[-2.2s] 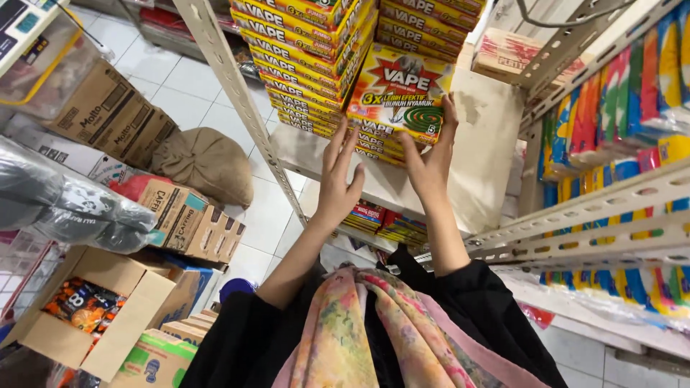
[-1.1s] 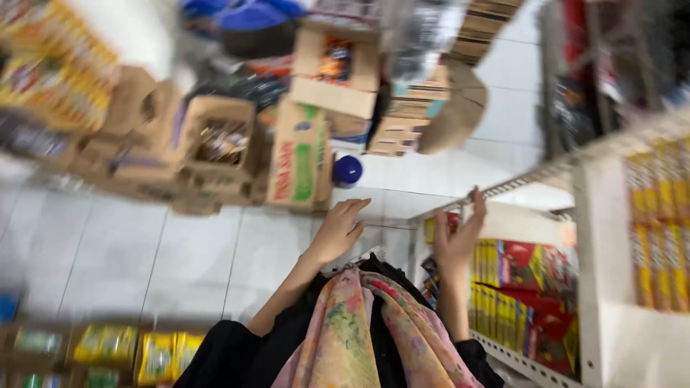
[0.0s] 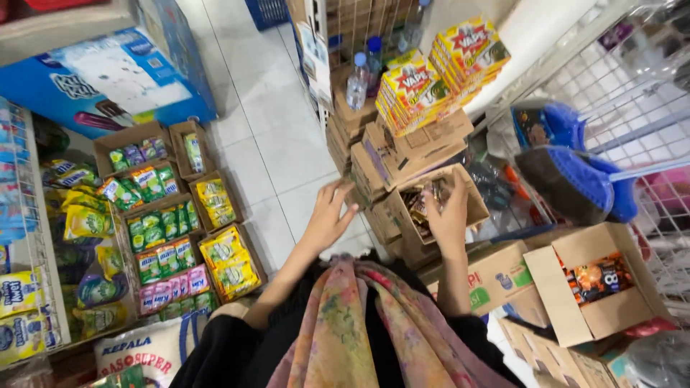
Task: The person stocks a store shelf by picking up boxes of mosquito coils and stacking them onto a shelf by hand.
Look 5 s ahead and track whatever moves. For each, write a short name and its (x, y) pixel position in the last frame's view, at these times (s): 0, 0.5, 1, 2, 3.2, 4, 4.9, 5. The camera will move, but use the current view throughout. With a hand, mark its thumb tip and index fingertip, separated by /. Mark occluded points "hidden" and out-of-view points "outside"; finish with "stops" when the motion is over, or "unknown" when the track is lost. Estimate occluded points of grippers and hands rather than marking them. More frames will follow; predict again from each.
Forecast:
yellow VAPE mosquito coil box: (415, 86) (415, 86) (390, 97) (423, 167) outside outside outside outside
left hand: (356, 208)/(352, 184) (348, 136)/(349, 118) (366, 103)/(370, 105) (393, 143)/(412, 139) (425, 378)/(432, 387) outside outside outside
right hand: (427, 191)/(456, 168) (402, 91)/(421, 72) (404, 75)/(428, 66) (379, 137)/(410, 118) outside outside outside outside

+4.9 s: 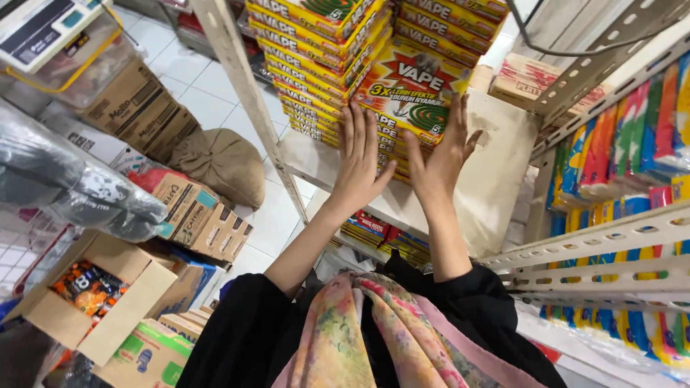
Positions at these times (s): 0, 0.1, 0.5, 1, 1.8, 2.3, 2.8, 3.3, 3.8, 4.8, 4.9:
yellow VAPE mosquito coil box: (412, 88) (410, 92) (455, 60) stops
left hand: (397, 158)/(367, 110) (396, 164)/(367, 117) (339, 252)/(315, 212) outside outside outside outside outside outside outside outside
right hand: (406, 130)/(460, 95) (408, 135)/(460, 100) (337, 236)/(344, 220) outside outside outside outside outside outside outside outside

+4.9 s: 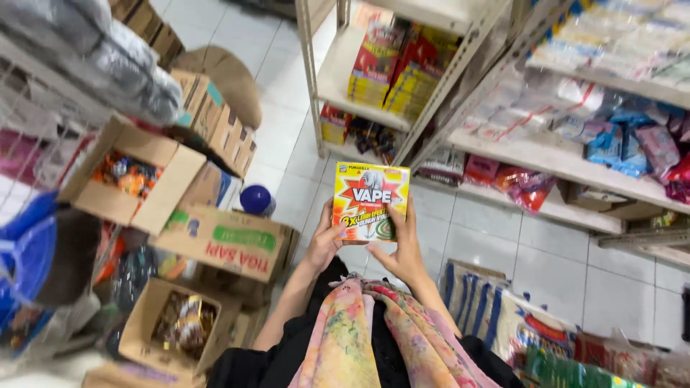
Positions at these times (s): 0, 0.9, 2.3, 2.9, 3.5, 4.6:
yellow VAPE mosquito coil box: (371, 203) outside outside hidden hidden hidden
left hand: (343, 225)/(340, 198) outside outside (310, 218)/(270, 222) (341, 319)/(317, 343) outside
right hand: (370, 246)/(391, 205) outside outside (308, 178)/(293, 174) (319, 302)/(308, 310) outside

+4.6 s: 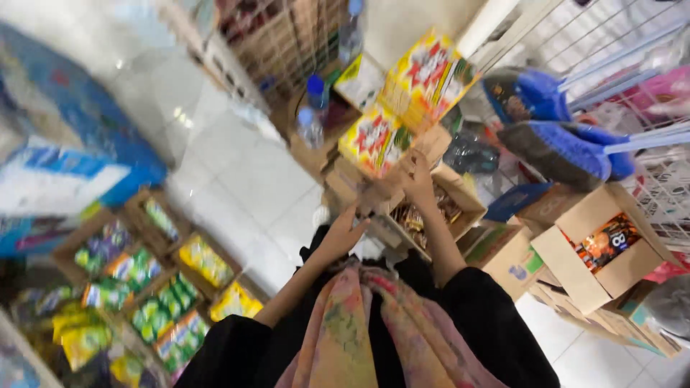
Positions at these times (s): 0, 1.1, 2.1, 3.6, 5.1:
yellow VAPE mosquito coil box: (375, 140) (414, 169) (420, 372) outside hidden
left hand: (369, 216)/(360, 193) (379, 172)/(387, 163) (409, 332)/(420, 332) outside (434, 377)/(451, 349)
right hand: (400, 161)/(411, 144) (384, 181)/(418, 165) outside outside outside

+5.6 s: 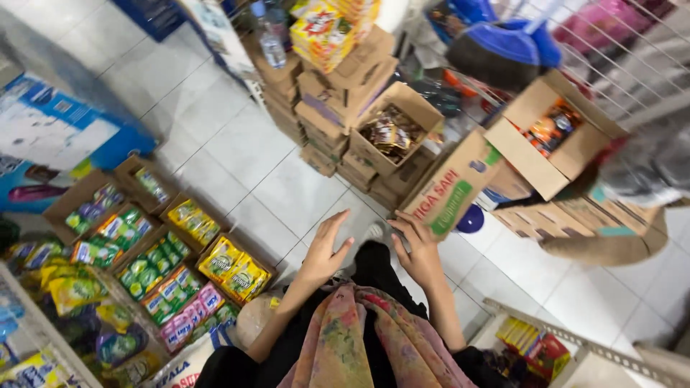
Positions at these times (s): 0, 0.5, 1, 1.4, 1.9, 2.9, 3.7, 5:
yellow VAPE mosquito coil box: (320, 30) (320, 30) (320, 30) (322, 102) (337, 112) (423, 297) outside outside
left hand: (351, 239)/(346, 209) (313, 229)/(305, 209) (314, 152)/(306, 140) (316, 126)/(317, 128) (317, 128)/(318, 119) (402, 260)/(415, 254) outside outside
right hand: (394, 236)/(392, 222) (353, 201)/(348, 189) (341, 118)/(352, 103) (344, 105)/(361, 93) (354, 136)/(364, 134) (408, 295)/(451, 308) outside outside

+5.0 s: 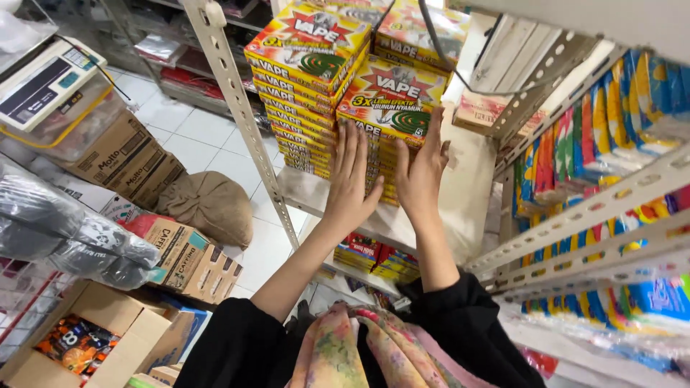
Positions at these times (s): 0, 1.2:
left hand: (382, 177)/(359, 130) outside
right hand: (401, 141)/(442, 109) outside

